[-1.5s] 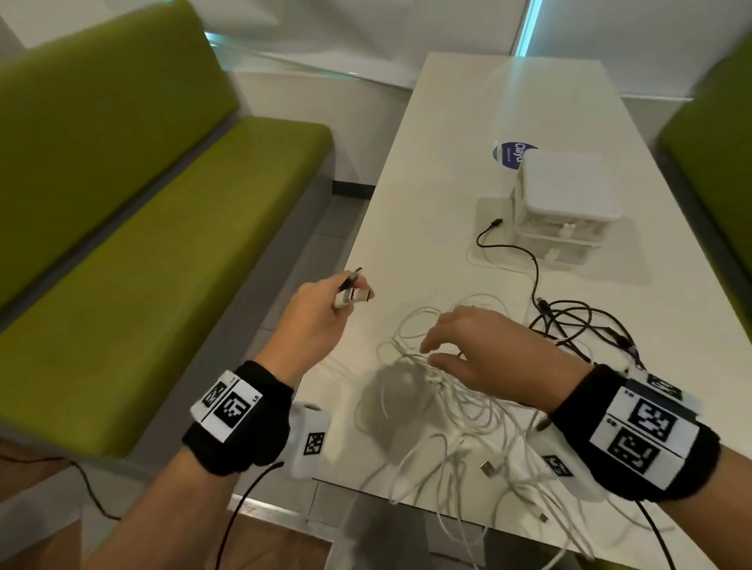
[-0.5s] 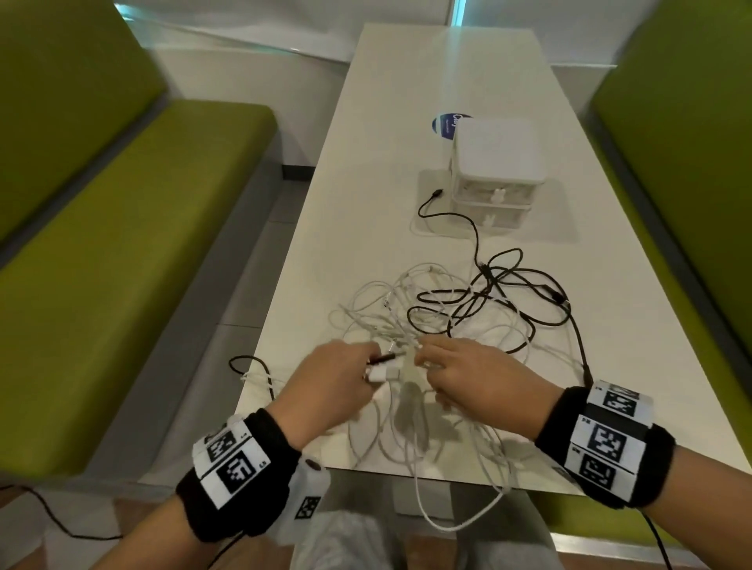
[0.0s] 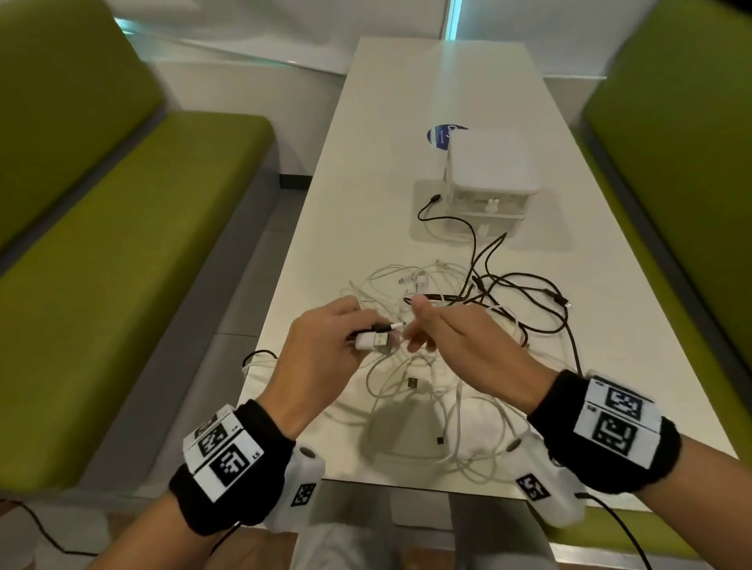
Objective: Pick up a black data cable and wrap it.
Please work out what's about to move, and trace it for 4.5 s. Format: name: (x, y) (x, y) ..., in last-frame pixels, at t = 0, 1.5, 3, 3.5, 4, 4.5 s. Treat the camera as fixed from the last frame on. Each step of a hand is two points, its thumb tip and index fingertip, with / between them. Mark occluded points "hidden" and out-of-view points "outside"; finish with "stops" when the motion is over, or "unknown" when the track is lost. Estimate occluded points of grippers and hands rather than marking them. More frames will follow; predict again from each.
bunch of black and white data cables: (372, 337) (350, 315) (354, 324) (363, 333) (358, 334) (307, 298)
left hand: (394, 338)/(398, 334) (353, 310)/(355, 331) (377, 326)/(367, 345) (373, 349)/(364, 356) (364, 351)/(353, 361) (335, 284)/(357, 317)
right hand: (415, 297)/(409, 346) (410, 333)/(407, 327) (390, 302)/(377, 313) (349, 334)/(355, 336) (338, 329)/(345, 330) (344, 347)/(345, 297)

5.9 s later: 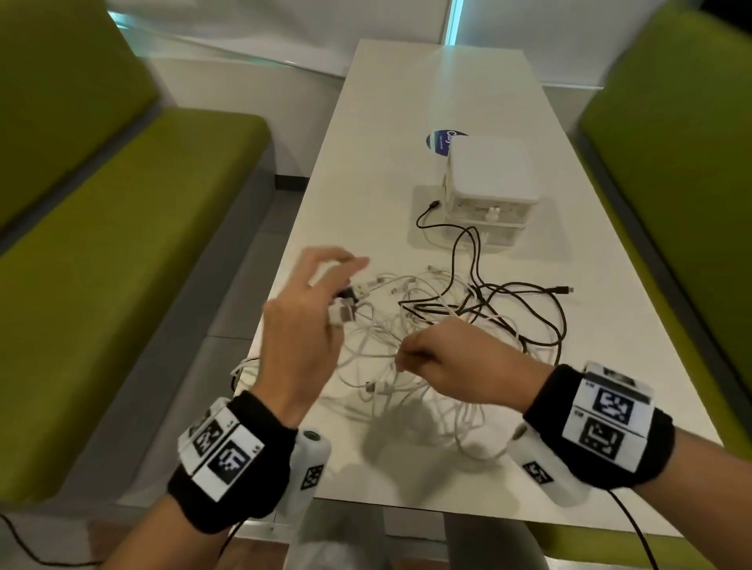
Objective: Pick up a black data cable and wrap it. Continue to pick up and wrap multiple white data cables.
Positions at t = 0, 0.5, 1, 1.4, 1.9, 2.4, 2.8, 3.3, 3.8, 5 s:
bunch of black and white data cables: (342, 307) (395, 342) (309, 244) (353, 264) (382, 308) (281, 237) (244, 236) (417, 334) (319, 247) (347, 281)
tangled white data cables: (405, 347) (417, 363) (404, 330) (409, 334) (420, 342) (399, 334) (410, 329) (424, 365) (414, 338) (411, 345)
left hand: (328, 292)/(367, 256) (380, 347)/(396, 362) (321, 238)/(328, 270) (341, 266)/(376, 225) (365, 307)/(379, 321) (299, 223)/(314, 252) (258, 222)/(277, 246) (393, 334)/(438, 309) (343, 235)/(349, 268) (335, 288)/(355, 301)
right hand: (401, 355)/(394, 366) (404, 344)/(402, 365) (403, 301)/(442, 335) (405, 313)/(432, 350) (407, 324)/(428, 356) (408, 331)/(420, 358) (445, 357)/(423, 355) (431, 341)/(419, 351) (441, 348)/(434, 358) (424, 324)/(435, 346)

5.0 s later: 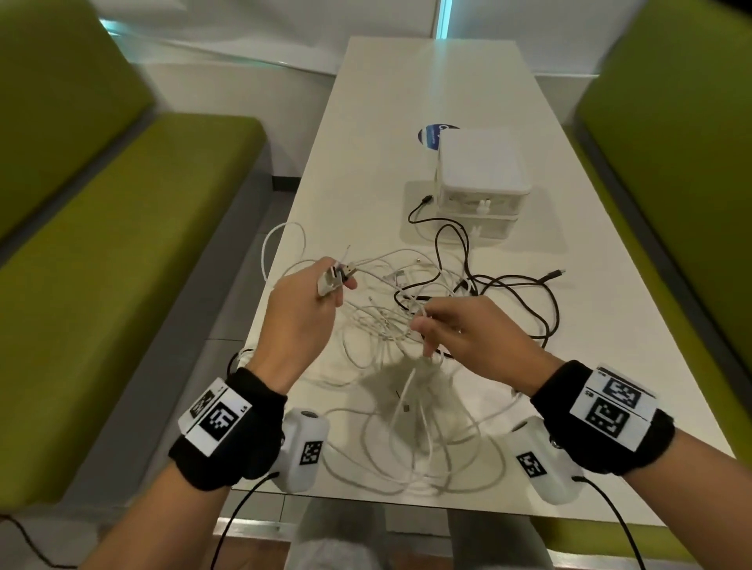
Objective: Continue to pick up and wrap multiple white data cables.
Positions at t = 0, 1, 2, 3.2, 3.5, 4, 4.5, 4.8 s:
bunch of black and white data cables: (334, 279) (196, 279) (307, 311) (296, 255) (230, 225) (401, 307) (385, 318) (310, 278)
tangled white data cables: (399, 341) (374, 355) (381, 344) (392, 326) (386, 330) (401, 366) (398, 367) (387, 337)
left hand: (322, 287)/(342, 299) (187, 307)/(197, 301) (321, 309)/(330, 335) (312, 235)/(342, 274) (253, 211)/(280, 236) (407, 308)/(435, 291) (388, 314)/(418, 318) (307, 284)/(322, 290)
right hand: (413, 320)/(425, 341) (364, 320)/(363, 326) (359, 385)/(366, 382) (334, 399)/(351, 430) (412, 298)/(446, 326) (401, 322)/(416, 332) (393, 326)/(422, 335) (411, 313)/(458, 326)

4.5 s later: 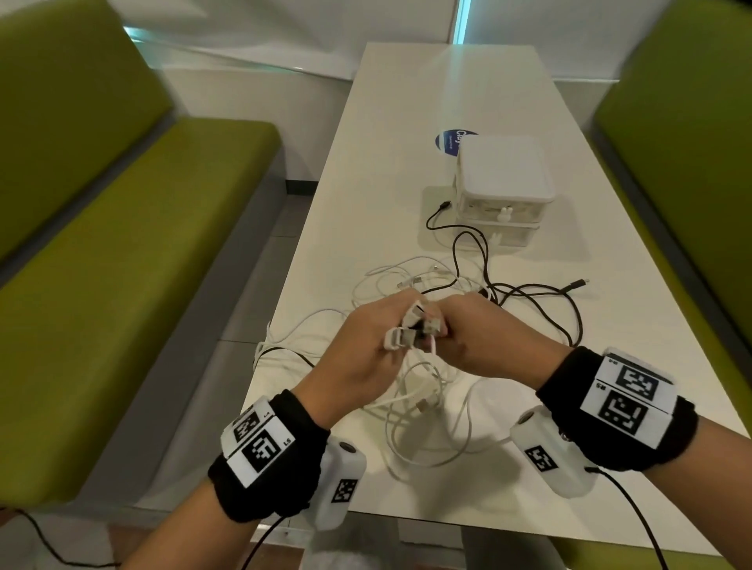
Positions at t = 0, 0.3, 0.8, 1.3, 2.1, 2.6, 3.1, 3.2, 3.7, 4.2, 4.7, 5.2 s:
bunch of black and white data cables: (410, 329) (333, 285) (408, 332) (307, 268) (389, 308) (336, 269) (406, 318) (402, 322) (349, 283) (368, 313) (233, 257) (219, 268)
tangled white data cables: (419, 378) (408, 347) (415, 369) (416, 345) (413, 365) (405, 349) (408, 369) (411, 368) (405, 350) (399, 365) (401, 343) (401, 343)
left hand: (412, 325)/(445, 330) (328, 292)/(345, 298) (395, 339)/(417, 331) (310, 273)/(322, 289) (375, 303)/(397, 313) (321, 276)/(358, 280) (388, 321)/(417, 311) (384, 321)/(404, 319) (337, 294)/(373, 296) (357, 307)/(402, 286) (225, 257)/(231, 267) (202, 277)/(212, 280)
right hand: (415, 336)/(445, 346) (433, 323)/(482, 338) (422, 319)/(461, 338) (444, 304)/(481, 331) (443, 320)/(447, 358) (422, 298)/(439, 335) (425, 305)/(440, 342) (418, 314)/(436, 352) (426, 310)/(437, 335) (394, 304)/(395, 329) (387, 330)/(389, 327) (386, 337)/(385, 339)

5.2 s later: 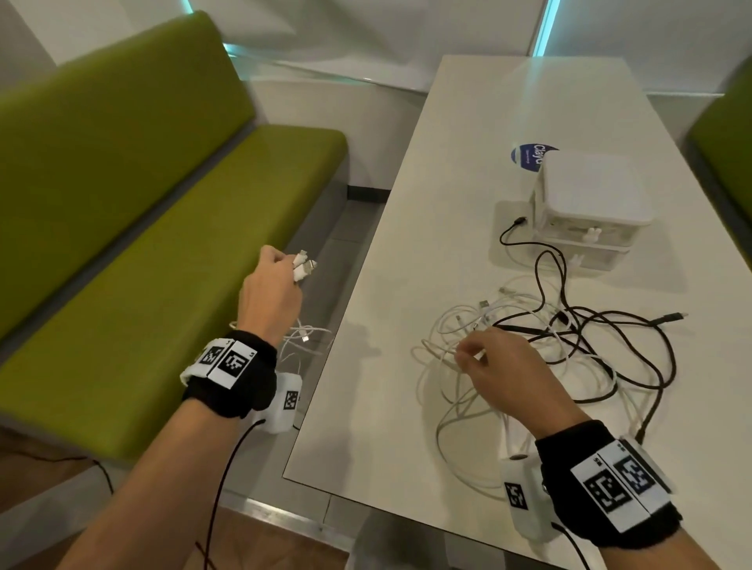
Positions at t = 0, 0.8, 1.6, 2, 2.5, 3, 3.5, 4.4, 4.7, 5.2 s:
bunch of black and white data cables: (302, 267) (446, 312) (452, 312) (485, 305) (506, 313) (464, 282) (445, 254) (434, 248) (476, 300) (507, 325)
tangled white data cables: (468, 358) (460, 370) (489, 374) (511, 400) (514, 406) (507, 394) (498, 387) (510, 390) (516, 396) (515, 408)
left hand: (287, 274)/(295, 278) (465, 304)/(480, 330) (478, 301)/(489, 323) (520, 293)/(509, 337) (548, 304)/(543, 334) (497, 259)/(547, 299) (492, 231)/(494, 290) (477, 230)/(477, 277) (469, 292)/(499, 253) (512, 326)/(497, 345)
right hand: (457, 350)/(454, 352) (465, 335)/(467, 342) (498, 307)/(496, 317) (526, 305)/(510, 303) (522, 333)/(512, 318) (525, 332)/(539, 371) (517, 347)/(562, 379) (536, 337)/(568, 382) (527, 322)/(566, 381) (505, 344)/(548, 384)

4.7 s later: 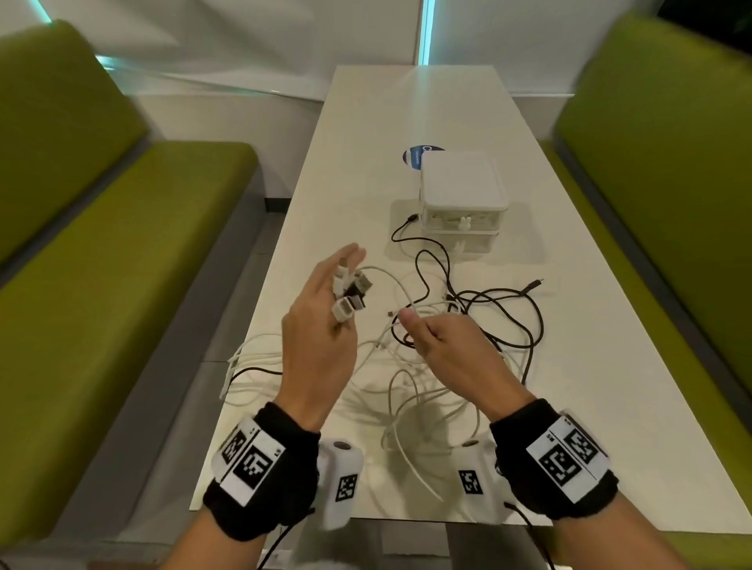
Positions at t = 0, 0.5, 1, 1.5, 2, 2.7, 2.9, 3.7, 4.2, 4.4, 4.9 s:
bunch of black and white data cables: (349, 294) (384, 313) (336, 243) (391, 299) (338, 245) (377, 284) (352, 258) (334, 274) (371, 299) (308, 252) (353, 296)
tangled white data cables: (402, 376) (404, 387) (396, 369) (400, 382) (393, 368) (389, 380) (388, 369) (389, 370) (385, 382) (373, 348) (379, 364)
left hand: (342, 288)/(362, 248) (391, 313)/(376, 333) (334, 242)/(352, 231) (413, 308)/(387, 321) (366, 240)/(356, 255) (403, 299)/(367, 316) (372, 267)/(382, 274) (339, 265)/(343, 265) (399, 299)/(372, 319) (346, 248)/(337, 260) (385, 301)/(375, 296)
right hand: (401, 308)/(439, 354) (387, 331)/(428, 360) (404, 318)/(435, 364) (393, 324)/(433, 351) (395, 301)/(428, 338) (387, 298)/(406, 339) (379, 311)/(399, 349) (408, 292)/(407, 331) (379, 323)/(375, 349) (387, 319)/(391, 357) (396, 309)/(398, 346)

